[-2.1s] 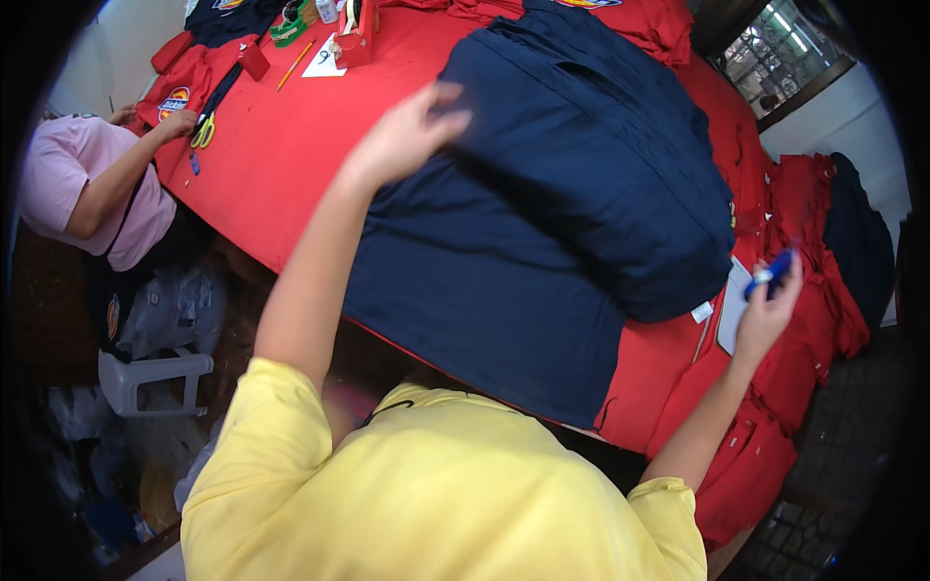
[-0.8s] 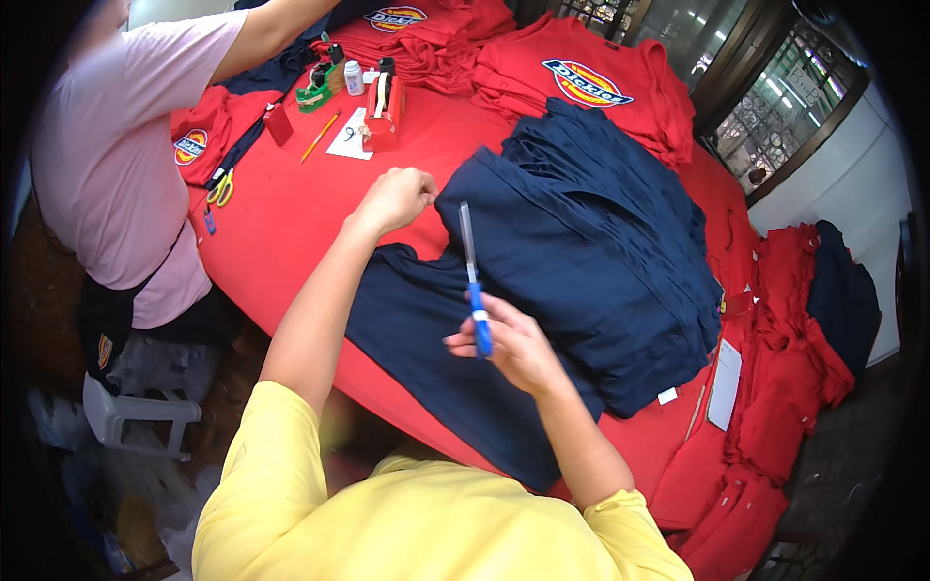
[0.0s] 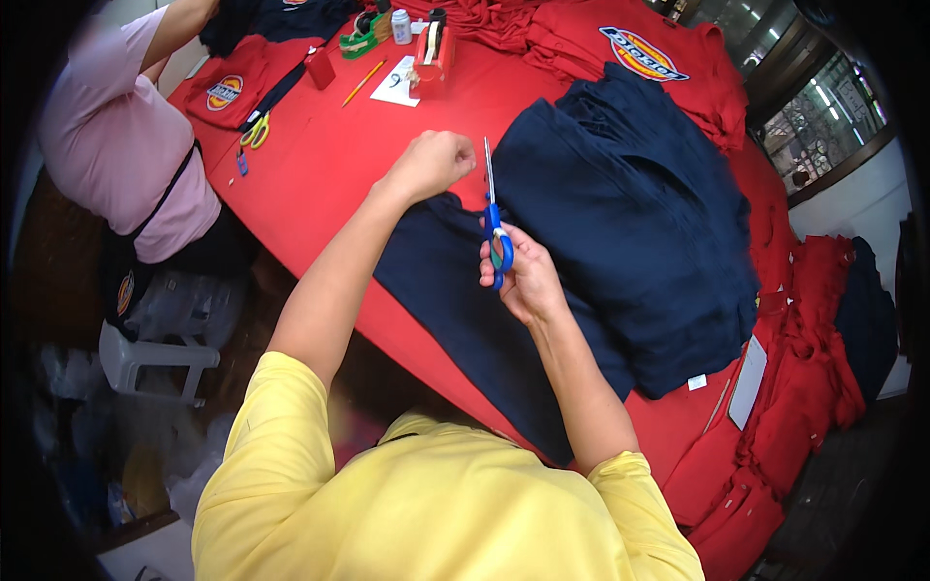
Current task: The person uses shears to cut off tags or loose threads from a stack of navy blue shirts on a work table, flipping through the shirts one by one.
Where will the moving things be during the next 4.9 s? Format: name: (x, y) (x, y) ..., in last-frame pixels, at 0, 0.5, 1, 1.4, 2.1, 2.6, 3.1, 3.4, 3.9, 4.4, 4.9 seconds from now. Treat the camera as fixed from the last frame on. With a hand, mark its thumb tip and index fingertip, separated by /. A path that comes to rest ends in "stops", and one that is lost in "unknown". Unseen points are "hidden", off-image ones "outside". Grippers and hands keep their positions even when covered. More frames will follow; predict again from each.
blue-handled shears: (494, 221) (528, 392) (618, 433) (629, 439) (580, 449) (585, 449) (584, 447) (584, 436) (580, 427) (578, 421) (575, 431)
navy blue shirt: (465, 305) (465, 305) (505, 340) (518, 346) (511, 330) (524, 340) stops
left hand: (466, 164)/(459, 159) (401, 343)/(384, 352) (451, 359)/(440, 382) (515, 398)/(513, 399) (541, 406)/(547, 393) (562, 418)/(567, 400) (569, 423)/(570, 394) (568, 428)/(568, 392) (569, 422)/(567, 381) (563, 416)/(563, 382) (556, 421)/(552, 385)
right hand: (499, 235)/(483, 225) (538, 421)/(540, 388) (611, 461)/(618, 429) (622, 467)/(629, 436) (585, 481)/(595, 443) (588, 479)/(603, 443) (590, 476)/(596, 441) (590, 466)/(594, 433) (586, 458)/(590, 423) stops

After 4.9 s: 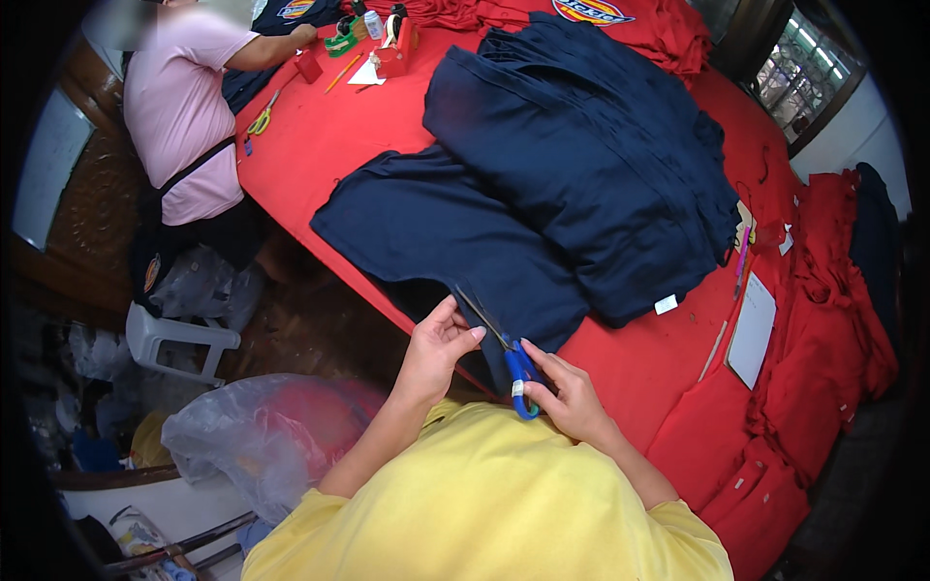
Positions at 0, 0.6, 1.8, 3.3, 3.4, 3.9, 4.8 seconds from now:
blue-handled shears: (510, 350) (508, 350) (484, 332) (469, 285) (466, 317) (559, 293) (684, 391)
left hand: (482, 331)/(479, 295) (470, 320)/(472, 298) (444, 301)/(446, 276) (378, 252)/(395, 248) (317, 217)/(346, 209) (322, 220)/(312, 222) (316, 230)/(308, 235)
right hand: (523, 386)/(526, 340) (523, 385)/(524, 339) (505, 360)/(499, 322) (477, 326)/(479, 285) (483, 346)/(478, 308) (558, 335)/(569, 297) (525, 361)/(544, 321)

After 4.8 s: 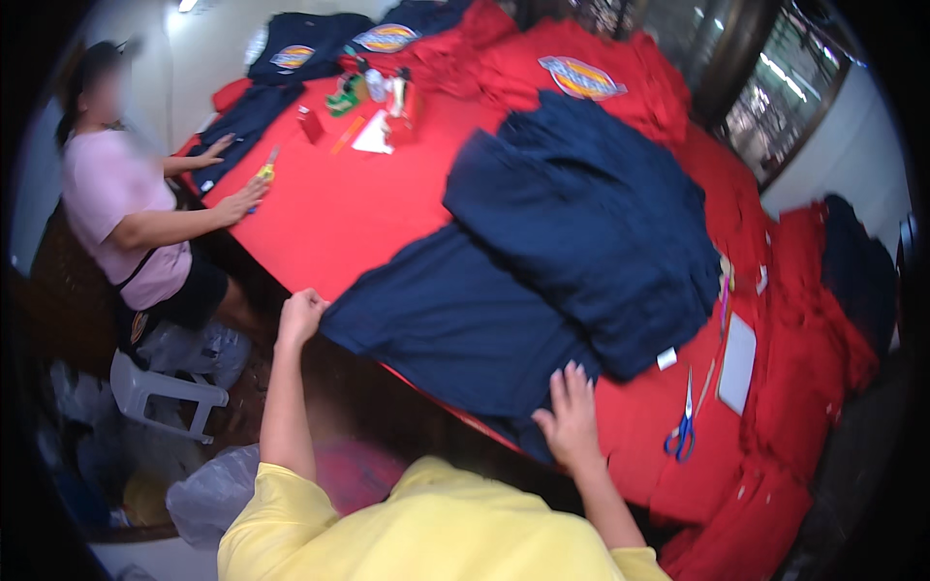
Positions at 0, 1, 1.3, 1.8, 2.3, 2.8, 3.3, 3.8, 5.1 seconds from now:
navy blue shirt: (458, 334) (453, 332) (538, 235) (559, 234) (570, 247) (570, 247) hidden hidden hidden
stack of navy blue shirts: (599, 225) (599, 225) (599, 225) (599, 225) (599, 225) (595, 210) (584, 227) (548, 261) (556, 259)
left hand: (322, 303)/(313, 307) (336, 292)/(334, 282) (387, 153)/(397, 140) (531, 163)/(513, 128) (578, 191)/(631, 138) (573, 195)/(605, 172) (516, 236)/(542, 210) (478, 291)/(482, 261) (286, 376)/(280, 369)
right hand: (541, 418)/(556, 381) (550, 463)/(548, 448) (719, 298)/(713, 301) (633, 256)/(679, 213) (633, 258)/(665, 229) (635, 253)/(661, 212) (590, 340)/(595, 299) (633, 265)/(627, 240) (670, 356)/(678, 349)

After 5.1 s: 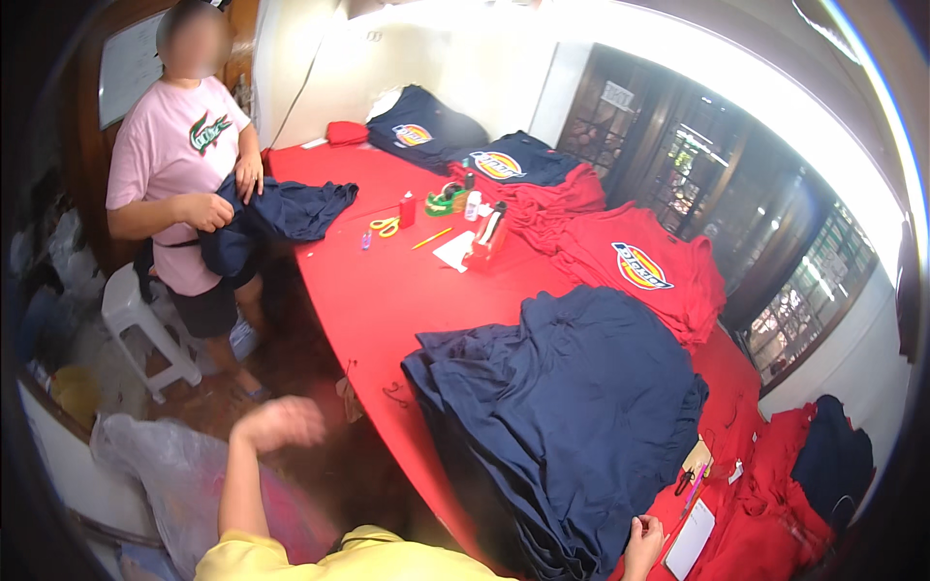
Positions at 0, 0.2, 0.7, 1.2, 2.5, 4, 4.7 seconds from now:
stack of navy blue shirts: (567, 421) (567, 421) (567, 421) (567, 421) (566, 409) (529, 407) (547, 408)
left hand: (293, 408)/(289, 399) (272, 394)/(266, 379) (267, 386)/(260, 380) (470, 494)/(456, 481) (512, 495)/(521, 492) (445, 375)/(467, 381) (580, 285)/(580, 256)
right hand: (633, 523)/(642, 519) (635, 513)/(650, 506) (637, 495)/(646, 492) (640, 509)/(657, 490) (530, 540)/(572, 510) (595, 380)/(610, 366) (605, 389)/(623, 374)

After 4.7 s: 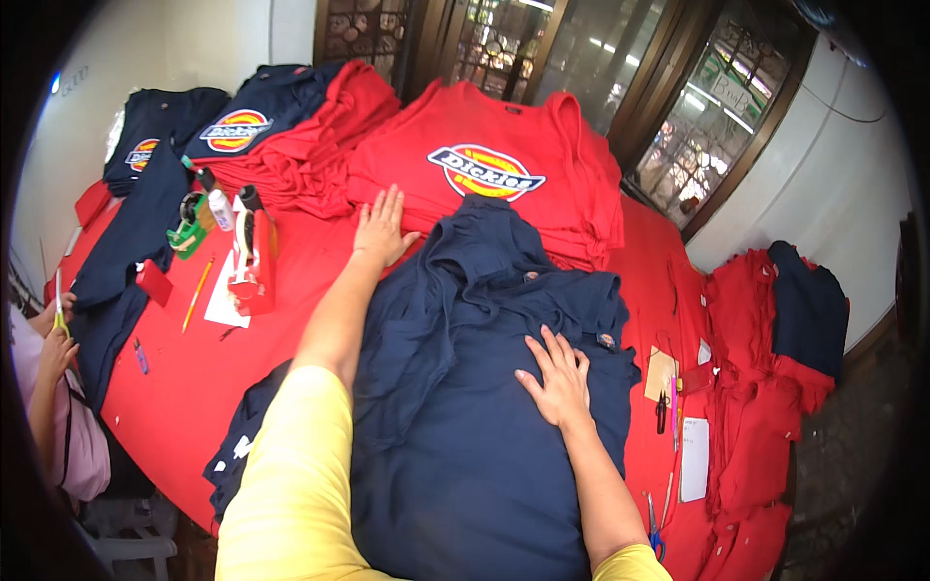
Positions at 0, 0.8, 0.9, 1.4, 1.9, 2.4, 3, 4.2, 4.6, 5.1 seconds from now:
stack of navy blue shirts: (472, 407) (472, 407) (472, 407) (472, 407) (472, 407) (472, 407) (472, 407) (472, 407) (472, 407) (445, 434)
thin dark fabric scrap: (672, 291) (672, 291) (672, 291) (672, 291) (672, 291) (672, 291) hidden (659, 334) (685, 578) hidden
left hand: (413, 233)/(395, 192) (347, 237)/(320, 220) (338, 255)/(311, 235) (239, 429)/(230, 392) (215, 517)/(187, 494) (224, 553)/(186, 532) (438, 560)/(405, 529) (437, 553)/(418, 521) (435, 556)/(428, 528) (311, 490)/(269, 457)
right hand: (520, 375)/(533, 339) (521, 374)/(534, 340) (520, 373)/(533, 339) (516, 369)/(530, 336) (515, 367)/(528, 335) (582, 333)/(593, 308) (641, 297)/(663, 303) (663, 353)/(661, 348) outside/(701, 580) (524, 548)/(581, 510)

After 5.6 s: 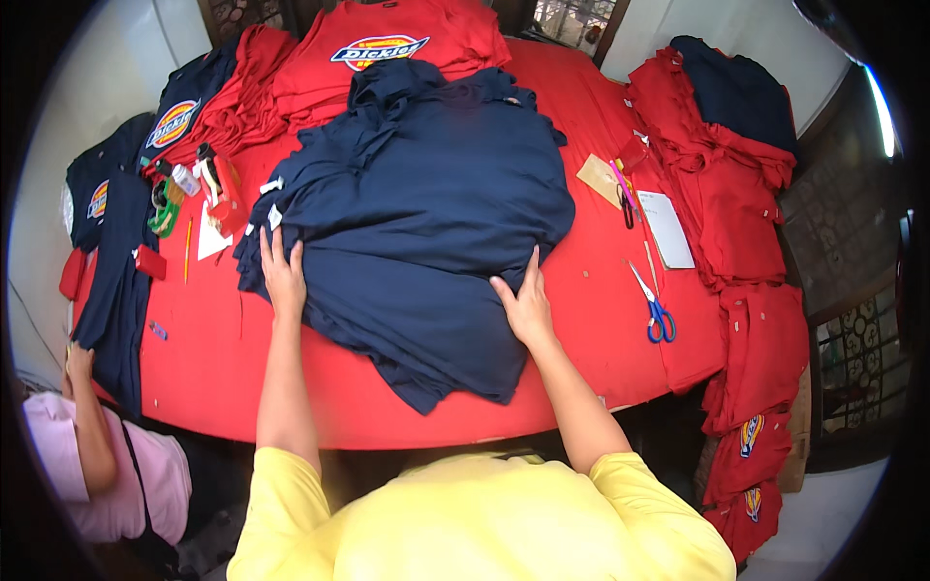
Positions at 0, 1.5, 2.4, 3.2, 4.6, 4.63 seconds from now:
blue-handled shears: (654, 306) (576, 355) (545, 350) (451, 357) (394, 345) (394, 346)
left hand: (301, 242)/(278, 224) (479, 389)/(491, 373) (454, 354)/(458, 341) (375, 354)/(371, 340) (355, 344)/(338, 314) (351, 343)/(335, 313)
right hand: (497, 279)/(543, 249) (586, 379)/(568, 347) (550, 387)/(539, 343) (489, 376)/(471, 337) (432, 367)/(413, 331) (431, 367)/(412, 332)

